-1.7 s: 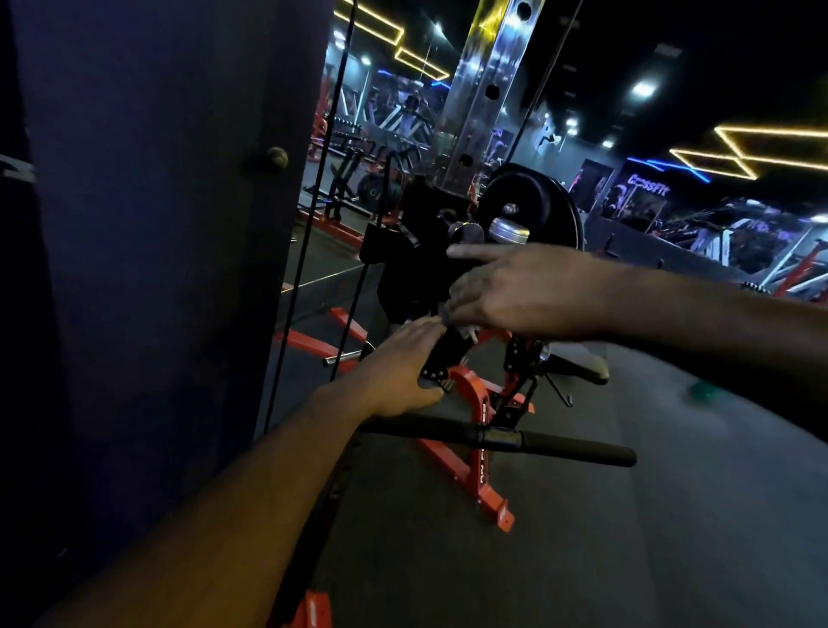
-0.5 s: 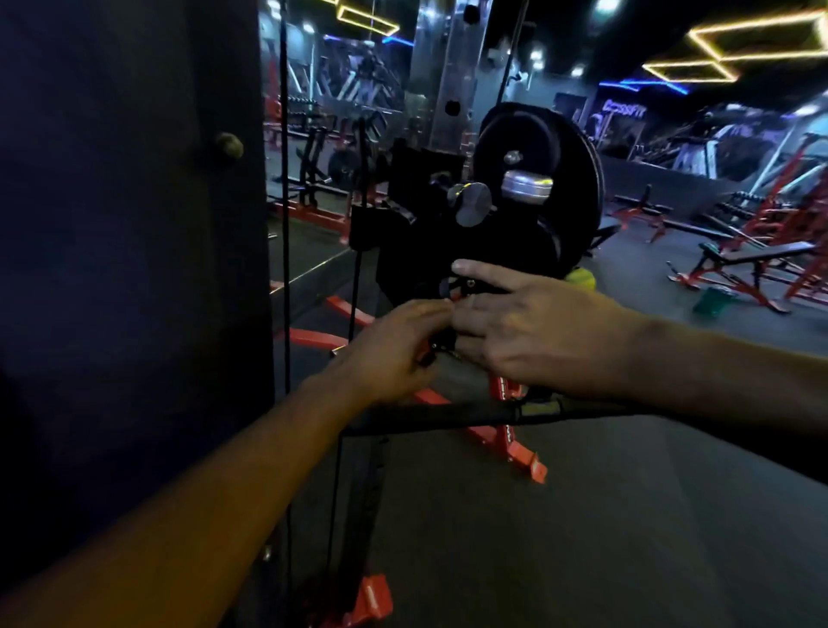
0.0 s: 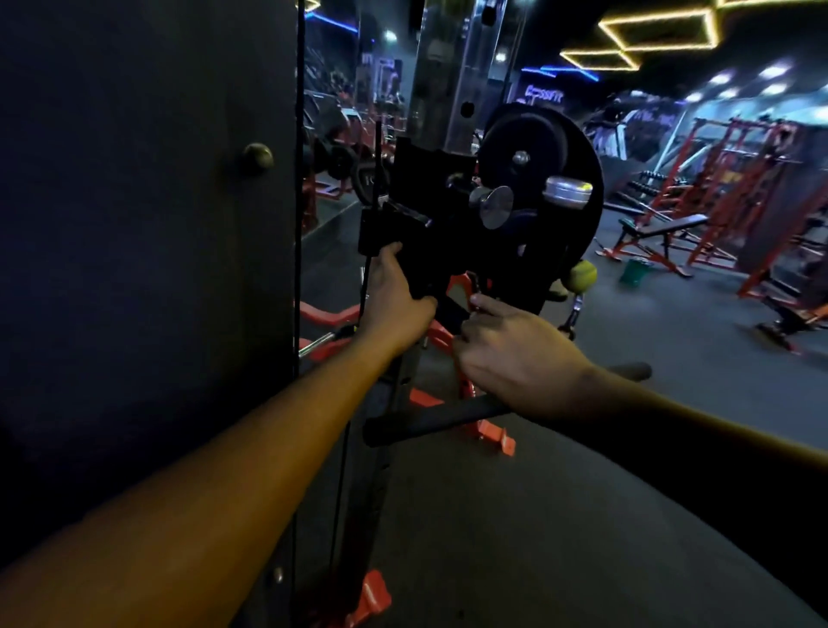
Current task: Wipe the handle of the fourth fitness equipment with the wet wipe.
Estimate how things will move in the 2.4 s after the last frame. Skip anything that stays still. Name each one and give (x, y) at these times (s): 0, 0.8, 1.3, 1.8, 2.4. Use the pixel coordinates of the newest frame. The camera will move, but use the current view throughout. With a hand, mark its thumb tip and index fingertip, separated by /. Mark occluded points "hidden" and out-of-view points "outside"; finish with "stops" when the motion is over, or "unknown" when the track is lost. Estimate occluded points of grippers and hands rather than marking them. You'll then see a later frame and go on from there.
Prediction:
left hand: (428, 301)/(400, 244) (402, 333)/(394, 262) (409, 352)/(392, 274) (401, 358)/(393, 282) (408, 372)/(398, 283)
right hand: (475, 348)/(481, 364) (425, 292)/(417, 289) (431, 330)/(433, 330) (420, 320)/(416, 317) (406, 291)/(405, 287)

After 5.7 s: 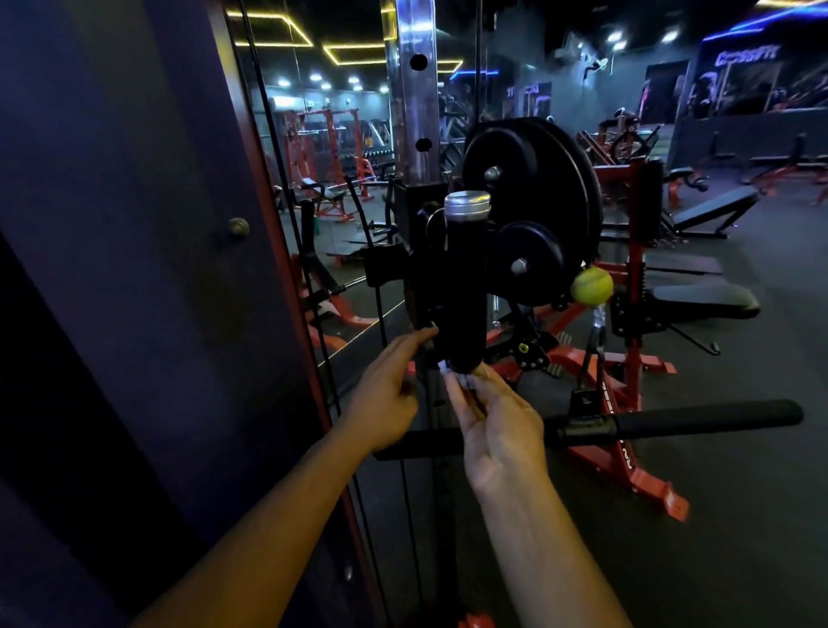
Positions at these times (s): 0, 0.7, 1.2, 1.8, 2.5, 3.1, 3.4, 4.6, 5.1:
white wet wipe: (450, 373) (481, 304) (479, 367) (510, 244) (464, 290) (440, 314) (448, 334) hidden (464, 378)
left hand: (402, 392)/(433, 331) (436, 380)/(451, 331) (434, 373)/(454, 333) (442, 294)/(464, 267) (413, 327)/(436, 300) (408, 368)/(419, 335) (413, 364)/(422, 326) (423, 371)/(422, 327) (451, 378)/(443, 335)
right hand: (469, 378)/(462, 365) (480, 322)/(484, 294) (489, 381)/(487, 359) (516, 261)/(513, 235) (493, 350)/(480, 335) (447, 320)/(443, 322) (462, 328)/(450, 335) unknown

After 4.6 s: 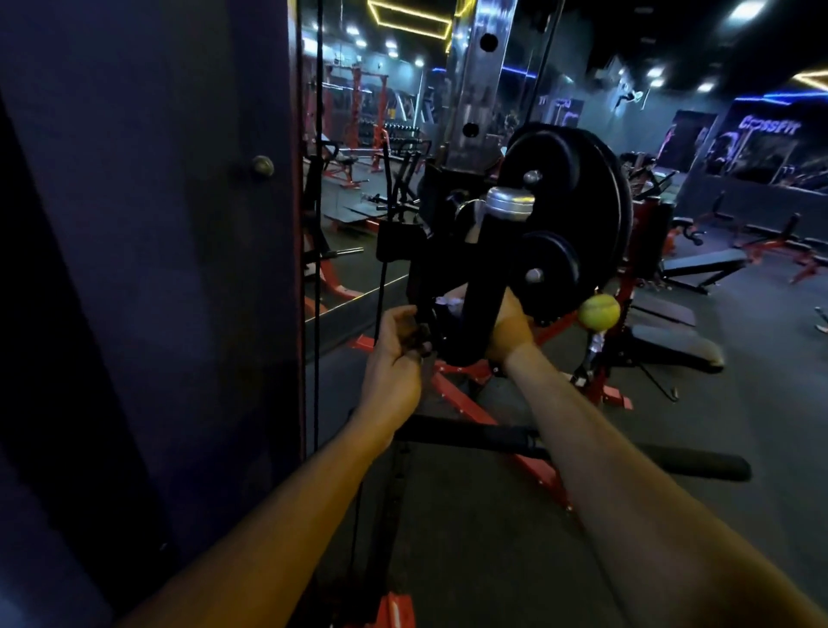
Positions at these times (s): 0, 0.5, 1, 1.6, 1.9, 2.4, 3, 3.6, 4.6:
white wet wipe: hidden (457, 372) (514, 186) (465, 370) (448, 436) (630, 459) (644, 445) (601, 518) (634, 492)
black straight bar handle: (567, 447) (567, 447) (567, 447) (567, 447) (567, 447) (567, 447) (555, 444) (509, 458) (573, 456)
left hand: (416, 356)/(424, 313) (444, 369)/(446, 326) (427, 363)/(439, 294) (409, 401)/(425, 347) (409, 459)/(431, 400) (626, 479)/(636, 451) (587, 459)/(576, 456) (537, 471)/(530, 476) (612, 493)/(592, 500)

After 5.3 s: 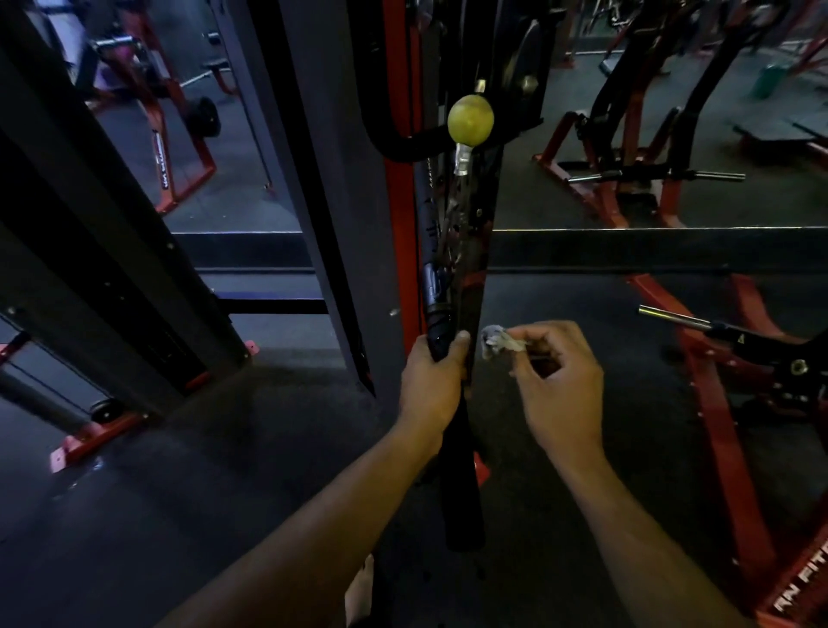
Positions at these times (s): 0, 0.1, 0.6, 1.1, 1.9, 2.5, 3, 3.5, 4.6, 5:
white wet wipe: (499, 341) (491, 339) (477, 314) (470, 333) (486, 330) (457, 323) (453, 337) (471, 351) (491, 319) (478, 360)
black straight bar handle: (439, 293) (435, 293) (449, 283) (449, 283) (449, 283) (447, 278) (443, 284) (455, 286) stops
left hand: (458, 330)/(457, 334) (447, 323)/(449, 326) (473, 319)/(477, 312) (456, 340)/(459, 306) (414, 318)/(422, 302) (439, 274)/(470, 301) (450, 285)/(455, 291) (466, 280)/(455, 285) (457, 277)/(482, 311) (447, 279)/(477, 302)
right hand: (508, 346)/(509, 335) (502, 346)/(497, 331) (492, 315)/(489, 312) (483, 337)/(476, 306) (486, 335)/(483, 325) (470, 335)/(454, 307) (470, 345)/(458, 327) (489, 361)/(477, 349) (501, 322)/(488, 305) (490, 378)/(477, 358)

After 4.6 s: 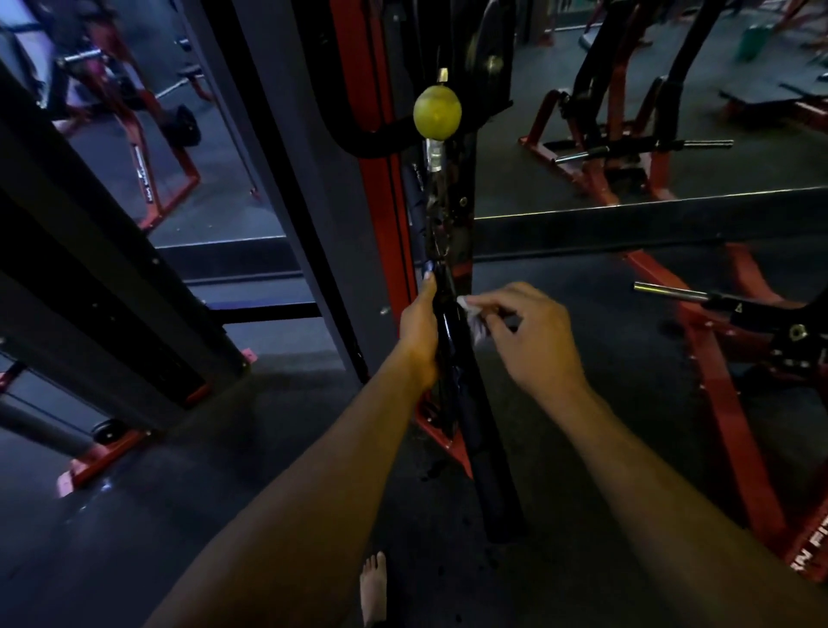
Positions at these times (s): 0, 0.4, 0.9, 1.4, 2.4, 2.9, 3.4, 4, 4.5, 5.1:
white wet wipe: (472, 315) (462, 357) (449, 338) (456, 313) (425, 314) (396, 344) (399, 374) (364, 343) (329, 360) (344, 355)
black straight bar handle: (440, 280) (436, 280) (430, 284) (432, 283) (406, 293) (384, 293) (355, 287) (345, 284) (345, 279) (346, 266)
left hand: (436, 272)/(465, 305) (426, 276)/(460, 297) (416, 270)/(440, 292) (419, 270)/(445, 295) (433, 291)/(454, 299) (414, 284)/(429, 290) (394, 284)/(406, 282) (380, 280)/(395, 276) (375, 271)/(397, 290) (364, 264)/(395, 295)
right hand: (482, 316)/(467, 300) (476, 375)/(460, 355) (461, 355)/(452, 341) (466, 327)/(457, 315) (444, 323)/(424, 311) (409, 351)/(406, 343) (402, 382)/(393, 372) (368, 346)/(364, 339) (340, 385)/(329, 364) (357, 374)/(347, 352)

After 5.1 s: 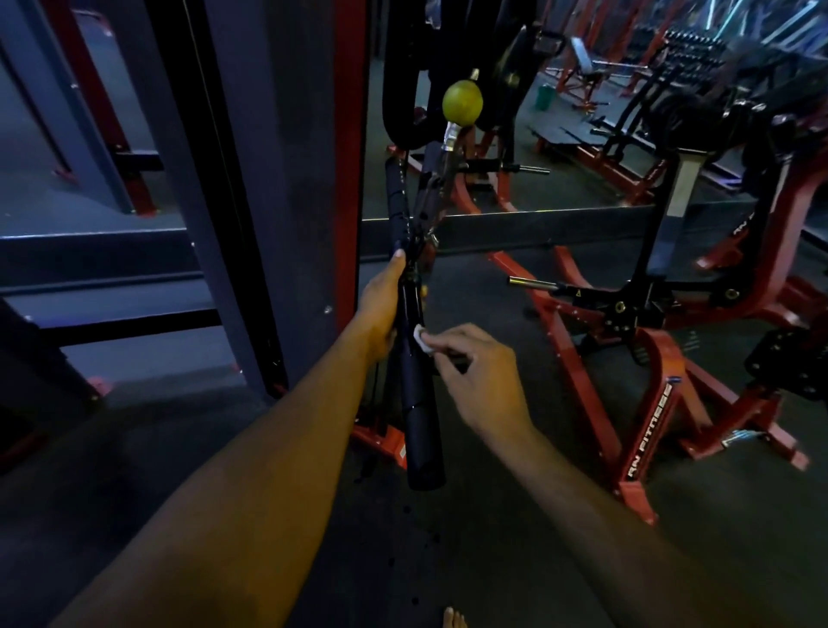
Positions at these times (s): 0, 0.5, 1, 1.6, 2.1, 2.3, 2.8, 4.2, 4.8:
white wet wipe: (422, 338) (432, 335) (425, 283) (444, 290) (453, 290) (460, 306) (468, 309) (506, 333) (504, 340)
black straight bar handle: (406, 253) (418, 259) (432, 250) (462, 258) (485, 257) (482, 259) (485, 265) stops
left hand: (402, 252)/(422, 283) (432, 337)/(430, 331) (440, 359)/(434, 344) (470, 358)/(457, 355) (497, 360)/(493, 356) (497, 363)/(488, 357) (521, 374)/(492, 361) (537, 393)/(516, 362) (532, 396)/(513, 362)
right hand: (437, 355)/(426, 335) (444, 352)/(438, 334) (437, 295)/(431, 280) (443, 298)/(440, 291) (452, 301)/(453, 293) (457, 315)/(449, 308) (466, 316)/(451, 318) (514, 341)/(504, 326) (517, 349)/(506, 334)

